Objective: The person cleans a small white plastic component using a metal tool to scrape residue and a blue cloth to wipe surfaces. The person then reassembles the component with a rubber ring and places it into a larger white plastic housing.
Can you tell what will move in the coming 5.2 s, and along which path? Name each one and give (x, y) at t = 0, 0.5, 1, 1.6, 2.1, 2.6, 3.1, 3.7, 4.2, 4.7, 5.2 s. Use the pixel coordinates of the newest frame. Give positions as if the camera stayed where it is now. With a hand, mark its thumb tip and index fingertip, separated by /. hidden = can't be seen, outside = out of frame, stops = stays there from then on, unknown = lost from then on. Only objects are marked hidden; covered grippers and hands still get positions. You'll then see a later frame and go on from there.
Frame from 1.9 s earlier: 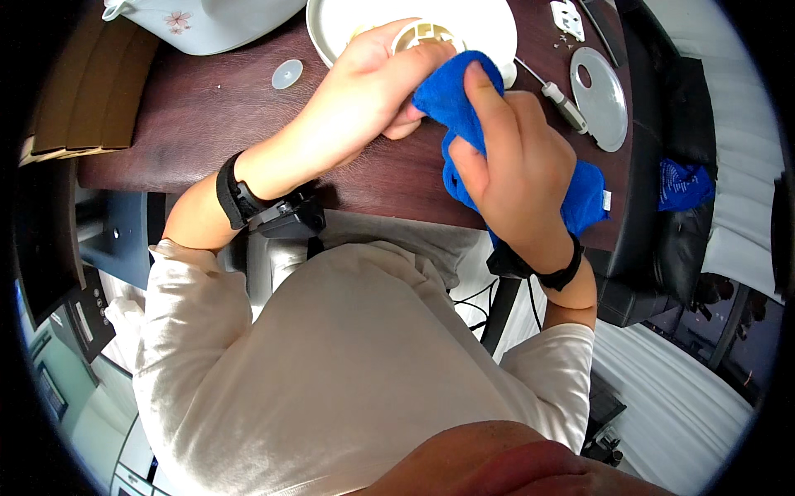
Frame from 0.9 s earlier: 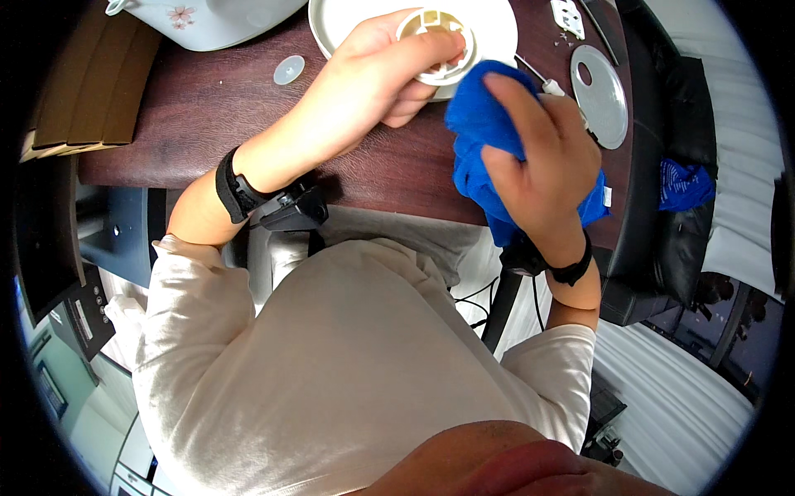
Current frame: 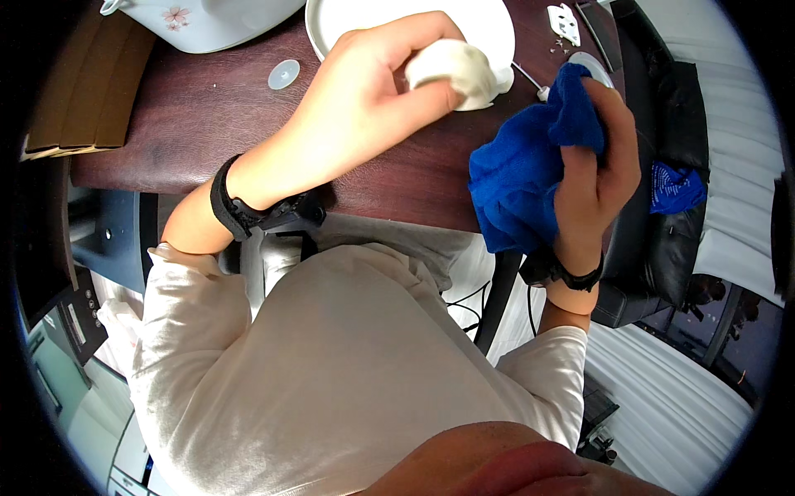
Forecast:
small round white plastic valve component: (451, 72) (454, 89) (453, 85) (457, 104) (465, 112) (452, 63) (449, 92) (432, 63) (479, 94) (486, 78) (483, 69)
blue cloth: (528, 167) (476, 153) (518, 176) (486, 163) (497, 171) (495, 184) (479, 159) (528, 171) (499, 170) (504, 166) (485, 179)
left hand: (448, 89)/(459, 75) (449, 110)/(450, 80) (438, 95)/(455, 77) (448, 98)/(447, 93) (446, 107)/(449, 89) (440, 51)/(446, 54) (447, 75)/(445, 92) (421, 36)/(454, 67) (465, 90)/(501, 77) (487, 90)/(502, 48) (473, 79)/(486, 34)
right hand: (565, 138)/(572, 85) (494, 164)/(467, 110) (551, 156)/(548, 108) (508, 152)/(492, 99) (518, 151)/(512, 98) (520, 160)/(512, 121) (491, 117)/(474, 62) (563, 149)/(565, 90) (530, 122)/(531, 58) (532, 132)/(540, 68) (466, 195)/(472, 126)

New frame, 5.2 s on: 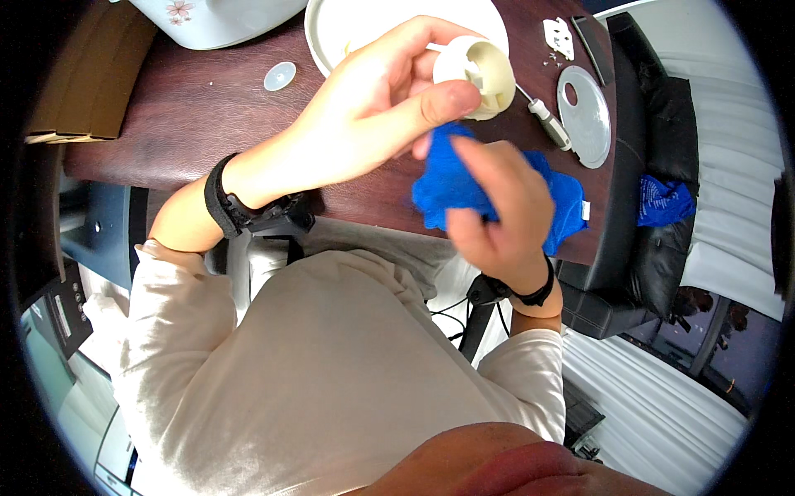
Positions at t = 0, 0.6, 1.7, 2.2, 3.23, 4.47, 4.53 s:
small round white plastic valve component: (475, 78) (458, 105) (445, 144) (440, 138) (351, 5) (287, 110) (308, 120)
blue cloth: (472, 186) (485, 167) (458, 187) (461, 189) (561, 220) (508, 205) (508, 205)
left hand: (464, 88)/(479, 44) (461, 103)/(477, 89) (446, 192)/(462, 134) (440, 179)/(458, 132) (392, 6)/outside (283, 124)/(312, 82) (328, 149)/(371, 107)
right hand: (453, 201)/(462, 134) (495, 113)/(491, 68) (447, 195)/(451, 160) (453, 196)/(450, 155) (651, 198)/(649, 184) (547, 238)/(593, 201) (498, 273)/(531, 200)

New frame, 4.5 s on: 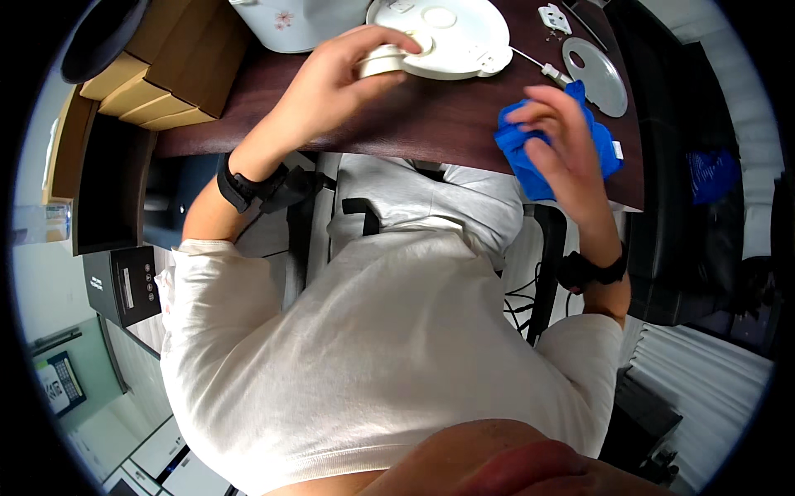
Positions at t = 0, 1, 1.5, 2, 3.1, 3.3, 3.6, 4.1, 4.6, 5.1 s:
small round white plastic valve component: (380, 62) (477, 0) (487, 3) (484, 3) (482, 40) (493, 33) (491, 39) (493, 38) (510, 31) (541, 26)
small translucent rubber disc: hidden (348, 68) outside (444, 1) (460, 16) (460, 23) (460, 21) (461, 16) (459, 14) (456, 12)
left hand: (393, 80)/(414, 51) (347, 74)/(345, 61) outside outside (441, 5)/(443, 10) (437, 4)/(440, 10) outside/(431, 2) (443, 6)/(444, 12) outside (440, 5)/(443, 7)
right hand: (525, 145)/(529, 91) outside outside outside (489, 16)/(471, 29) (470, 18)/(467, 24) (489, 16)/(481, 22) (492, 13)/(483, 16) (517, 8)/(510, 12) (565, 11)/(545, 2)

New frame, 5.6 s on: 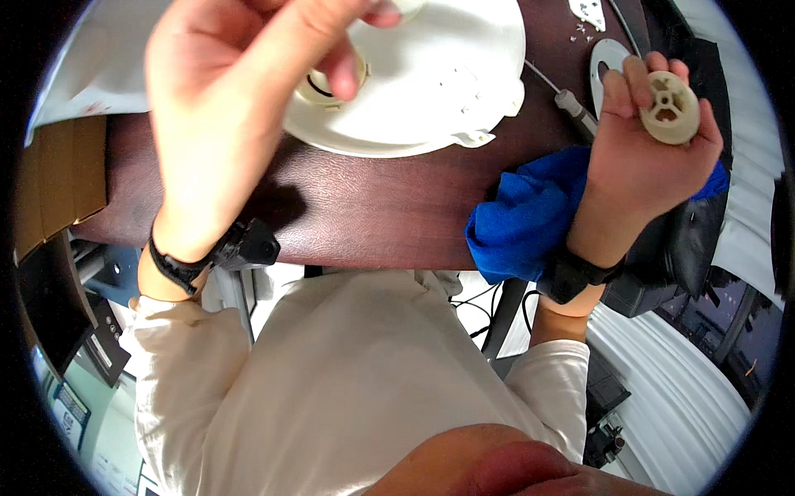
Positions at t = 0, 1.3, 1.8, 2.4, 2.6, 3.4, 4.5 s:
small round white plastic valve component: (667, 108) (615, 92) (516, 78) (513, 78) (517, 77) (609, 67) hidden
small translucent rubber disc: (400, 9) hidden (463, 38) (495, 50) (508, 56) (605, 62) hidden
large white plastic lid housing: (400, 60) (400, 60) (400, 60) (400, 60) (400, 60) (382, 48) (522, 2)
left hand: outside outside (422, 58)/(443, 45) (429, 104)/(471, 65) (444, 112)/(483, 67) (297, 6)/outside unknown
right hand: (705, 116)/(680, 69) (691, 105)/(587, 15) (447, 130)/(532, 12) (435, 134)/(509, 16) (444, 123)/(516, 17) (620, 58)/(590, 22) (681, 103)/(647, 51)

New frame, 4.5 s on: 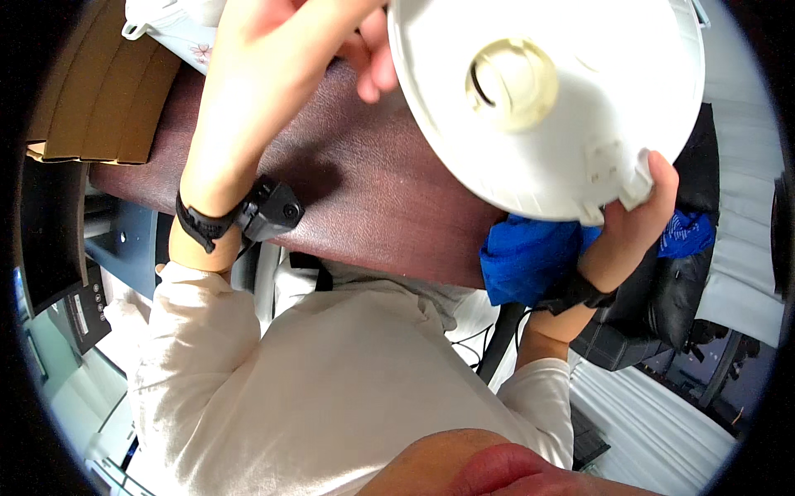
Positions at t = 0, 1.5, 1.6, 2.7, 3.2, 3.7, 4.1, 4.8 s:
small round white plastic valve component: hidden (551, 205) (557, 210) (556, 163) (551, 156) (549, 152) (543, 146) (529, 168)
small translucent rubber disc: hidden (551, 207) (557, 211) (555, 163) (551, 156) (548, 152) (541, 144) hidden
large white plastic lid housing: (547, 81) (484, 77) (485, 86) (551, 33) (513, 46) (508, 67) (499, 56) (472, 78)
white rubber ring: hidden hidden hidden hidden (403, 217) (403, 217) (403, 217) (444, 181)
right hand: (652, 153)/(631, 118) (540, 157)/(528, 149) (549, 164)/(535, 151) (577, 113)/(545, 120) (559, 114)/(530, 128) (555, 115)/(532, 126) (551, 108)/(524, 122) (523, 111)/(516, 148)

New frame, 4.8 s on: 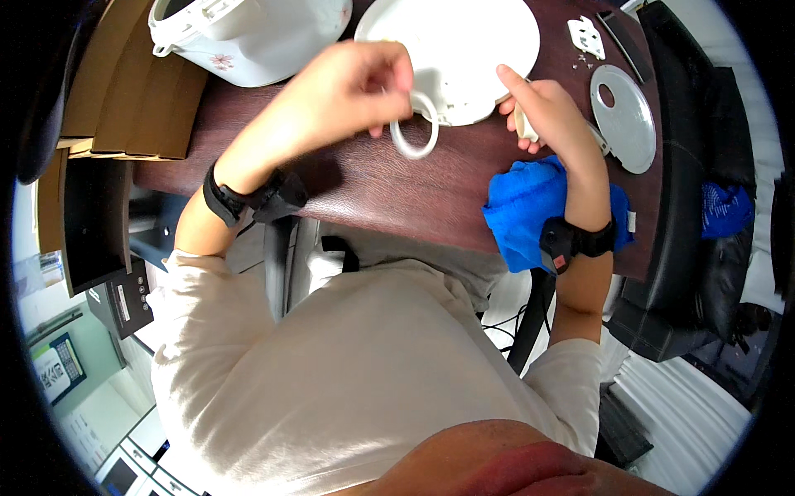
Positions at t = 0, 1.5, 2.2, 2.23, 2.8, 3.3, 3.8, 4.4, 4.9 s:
small round white plastic valve component: (525, 123) (458, 36) (449, 39) (448, 39) (428, 43) (414, 42) (410, 35) (409, 35) (414, 30)
white rubber ring: (415, 125) (439, 57) (404, 38) (403, 36) (409, 30) (399, 27) (396, 23) (398, 23) (403, 16)
left hand: (399, 100)/(400, 92) (420, 45)/(450, 39) (409, 36)/(418, 9) (408, 34)/(417, 6) (417, 49)/(426, 11) (401, 44)/(411, 13) (395, 42)/(401, 9) (397, 46)/(401, 10) (387, 36)/(389, 7)
right hand: (505, 68)/(510, 106) (475, 8)/(454, 10) (439, 41)/(449, 13) (437, 44)/(449, 13) (421, 61)/(444, 30) (440, 42)/(442, 33) (431, 52)/(446, 28) (421, 65)/(444, 33) (424, 52)/(451, 21)

